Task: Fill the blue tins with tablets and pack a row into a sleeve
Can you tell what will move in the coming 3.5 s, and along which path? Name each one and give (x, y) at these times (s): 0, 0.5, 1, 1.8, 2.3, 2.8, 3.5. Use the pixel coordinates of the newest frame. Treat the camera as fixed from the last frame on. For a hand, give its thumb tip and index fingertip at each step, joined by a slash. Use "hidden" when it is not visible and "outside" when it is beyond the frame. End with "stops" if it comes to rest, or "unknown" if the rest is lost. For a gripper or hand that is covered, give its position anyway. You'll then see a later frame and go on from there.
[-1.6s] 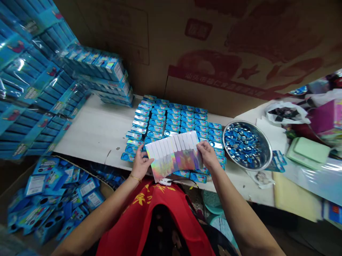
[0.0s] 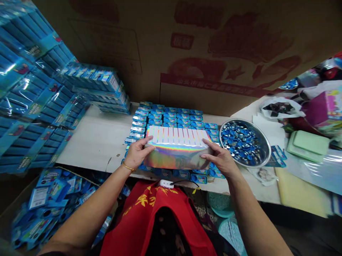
holographic sticker sheet with white backing: (176, 148) (179, 134) (169, 146) (184, 156) (181, 153) (179, 154) (169, 156)
left hand: (153, 147)/(153, 137) (155, 145)/(159, 142) (156, 136)/(158, 134) (163, 137)/(163, 139) (154, 142)/(154, 143) (152, 140)/(154, 141) (140, 143)/(144, 143)
right hand: (201, 155)/(202, 141) (192, 146)/(198, 129) (186, 143)/(181, 142) (185, 127)/(184, 124) (159, 146)/(153, 142) (158, 147)/(156, 147) (149, 158)/(149, 160)

